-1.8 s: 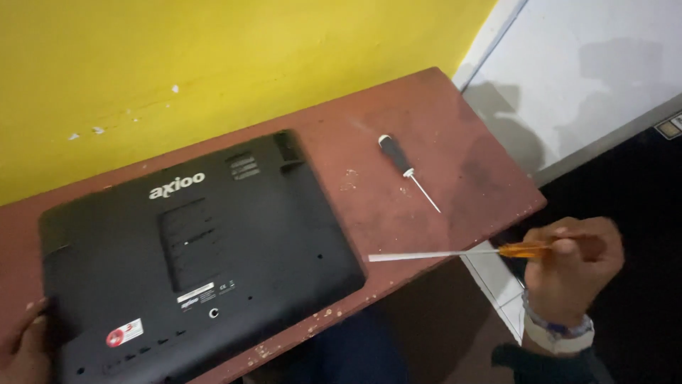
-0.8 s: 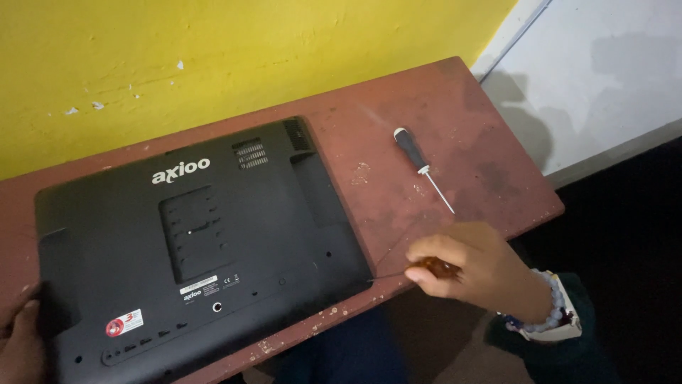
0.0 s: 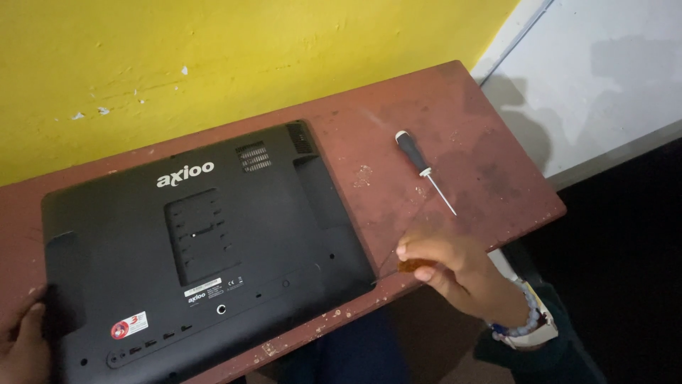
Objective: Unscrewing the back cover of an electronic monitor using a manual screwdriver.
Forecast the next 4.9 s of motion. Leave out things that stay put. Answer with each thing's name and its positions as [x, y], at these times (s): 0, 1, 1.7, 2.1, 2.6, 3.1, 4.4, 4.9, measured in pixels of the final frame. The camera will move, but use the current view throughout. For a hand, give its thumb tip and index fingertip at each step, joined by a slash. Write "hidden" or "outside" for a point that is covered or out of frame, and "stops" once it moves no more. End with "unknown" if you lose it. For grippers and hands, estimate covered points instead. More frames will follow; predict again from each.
orange-handled screwdriver: [409, 266] [406, 272] [405, 273] [409, 273] [409, 272] [410, 272] [407, 276] [396, 280]
left hand: [39, 306]/[42, 290] [40, 307]/[43, 288] [42, 306]/[42, 286] [41, 306]/[45, 286] [41, 306]/[45, 286] [41, 306]/[45, 287] [39, 306]/[45, 286] [324, 302]/[339, 256]
right hand: [421, 270]/[402, 253] [430, 277]/[402, 273] [435, 282]/[402, 273] [437, 285]/[407, 273] [438, 286]/[408, 275] [440, 283]/[408, 273] [439, 287]/[410, 278] [431, 290]/[404, 290]

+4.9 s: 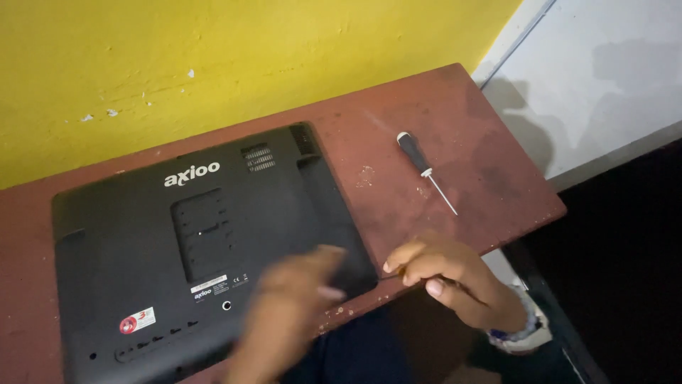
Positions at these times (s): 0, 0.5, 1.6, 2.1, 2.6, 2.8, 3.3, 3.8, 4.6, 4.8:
orange-handled screwdriver: [396, 274] [402, 266] [423, 269] [411, 272] [419, 276] [424, 288] [418, 270] [404, 271] [414, 262] [411, 265]
left hand: [327, 300]/[341, 253] [397, 274]/[392, 278] [425, 273]/[406, 276] [421, 272]/[412, 269] [427, 294]/[426, 237] [426, 296]/[423, 280] [405, 284]/[384, 299] [384, 279]/[377, 289] [385, 288]/[388, 285] [388, 287]/[380, 285]
right hand: [430, 282]/[405, 283] [408, 273]/[415, 249] [425, 272]/[427, 266] [431, 270]/[422, 255] [434, 286]/[445, 241] [416, 310]/[462, 242] [462, 312]/[475, 220] [386, 280]/[397, 278] [396, 283]/[382, 268] [395, 280]/[388, 268]

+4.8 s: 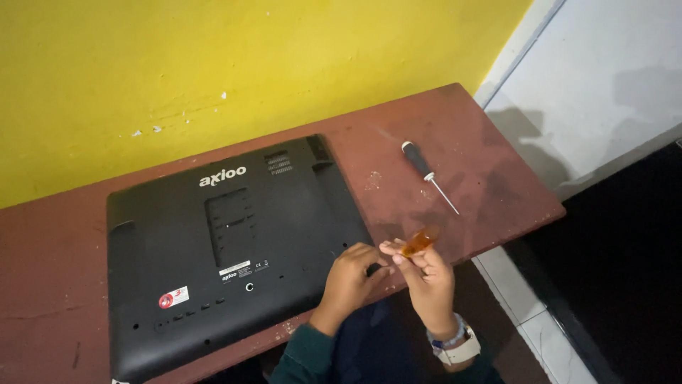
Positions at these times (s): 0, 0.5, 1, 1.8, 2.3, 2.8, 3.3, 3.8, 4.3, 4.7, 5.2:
orange-handled screwdriver: [412, 246] [393, 237] [312, 225] outside outside outside [285, 276] [153, 309] [184, 347] [96, 371] outside
small black screw: hidden hidden [379, 259] hidden hidden hidden hidden hidden hidden hidden [5, 356]
left hand: [392, 269]/[385, 268] [383, 266]/[375, 272] [369, 251]/[368, 253] outside outside outside [324, 290]/[319, 296] [240, 302]/[241, 303] [240, 304]/[245, 306] [179, 328]/[180, 331] [64, 376]/outside
right hand: [397, 256]/[391, 247] [419, 249]/[411, 227] [387, 271]/[386, 254] [127, 337]/[128, 335] [17, 358]/[7, 366] [234, 291]/[229, 289] [385, 241]/[378, 235] [345, 249]/[341, 217] [349, 248]/[342, 221] [350, 249]/[346, 223] [355, 244]/[349, 222]

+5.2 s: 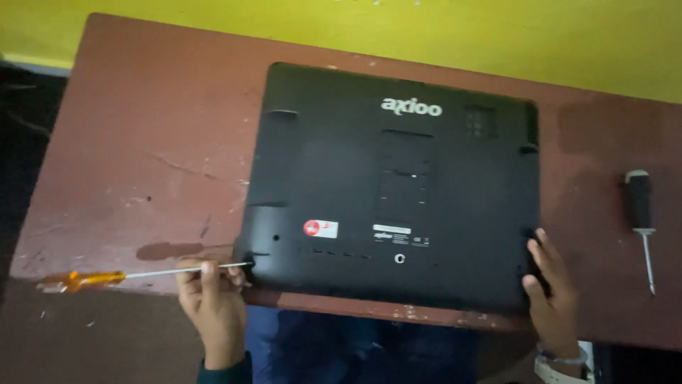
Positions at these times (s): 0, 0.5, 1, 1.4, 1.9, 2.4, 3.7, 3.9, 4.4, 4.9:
orange-handled screwdriver: [126, 276] [134, 284] [324, 282] [347, 291] [346, 264] hidden hidden hidden [356, 352] [363, 370]
left hand: [206, 261]/[210, 271] [244, 286]/[252, 281] [339, 292]/[335, 293] [344, 300]/[348, 292] [340, 288]/[336, 288] [356, 328]/[358, 301] [364, 346]/[343, 317] [356, 343]/[370, 307] [357, 347]/[368, 325] [360, 346]/[361, 324]
right hand: [527, 273]/[531, 243] [539, 270]/[537, 238] [535, 271]/[534, 238] [536, 269]/[538, 241] [322, 310]/[355, 303] [343, 370]/[297, 326] outside/[341, 350] [374, 383]/[328, 361] outside/[326, 339] outside

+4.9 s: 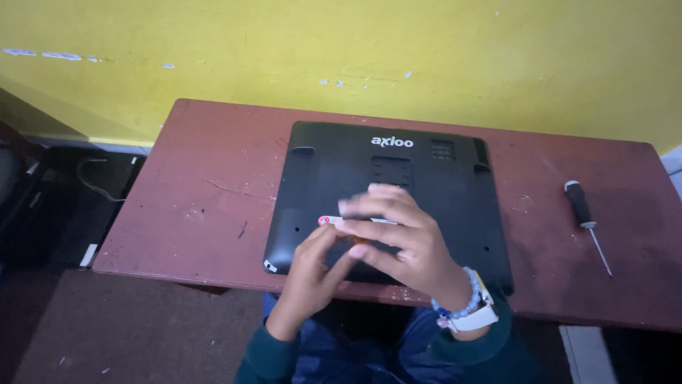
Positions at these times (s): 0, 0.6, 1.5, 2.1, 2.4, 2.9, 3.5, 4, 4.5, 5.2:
orange-handled screwdriver: [358, 240] [353, 243] [277, 238] [193, 251] [93, 324] outside [179, 288] [109, 310] [134, 298] [214, 262]
small black screw: hidden hidden hidden [300, 249] [272, 240] [231, 227] [190, 214] stops
left hand: [358, 247]/[359, 238] [369, 252]/[355, 217] [302, 241]/[299, 239] [196, 242]/[191, 244] [90, 315]/[84, 326] outside [183, 282]/[166, 282] [120, 301]/[92, 310] [154, 294]/[152, 285] [226, 250]/[223, 245]
right hand: [352, 249]/[338, 227] [354, 236]/[331, 218] [400, 236]/[399, 219] [306, 251]/[303, 250] [245, 234]/[249, 231] [202, 206]/[202, 210] [425, 237]/[426, 220] [456, 256]/[458, 228] [409, 276]/[431, 234] [467, 254]/[471, 227]

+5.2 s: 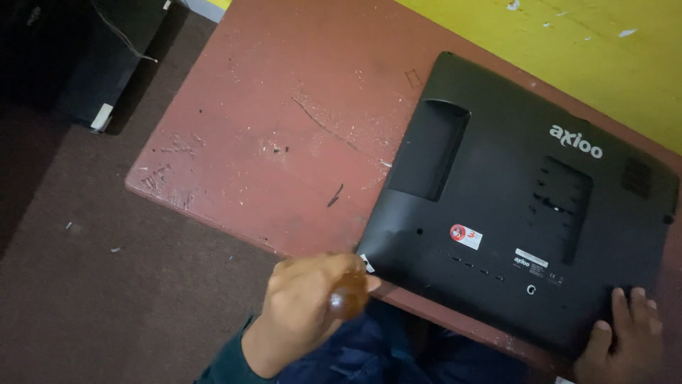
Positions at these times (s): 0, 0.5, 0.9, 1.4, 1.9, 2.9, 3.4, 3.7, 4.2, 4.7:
orange-handled screwdriver: [348, 295] [442, 283] [436, 291] [425, 305] [431, 311] [442, 323] [467, 281] [434, 288] [415, 249] [427, 251]
left hand: [371, 285]/[362, 269] [422, 280]/[406, 288] [408, 303]/[419, 271] [435, 323]/[447, 292] [469, 334]/[444, 301] [463, 346]/[439, 336] [439, 312]/[457, 281] [448, 295]/[431, 273] [404, 276]/[372, 284] [389, 283]/[398, 263]
right hand: [602, 324]/[621, 292] [536, 383]/[557, 283] outside/[390, 307] [457, 336]/[422, 306] [443, 273]/[482, 308] [449, 351]/[466, 350] [466, 327]/[422, 301] [482, 289]/[480, 301] outside/[517, 225] [405, 277]/[392, 266]

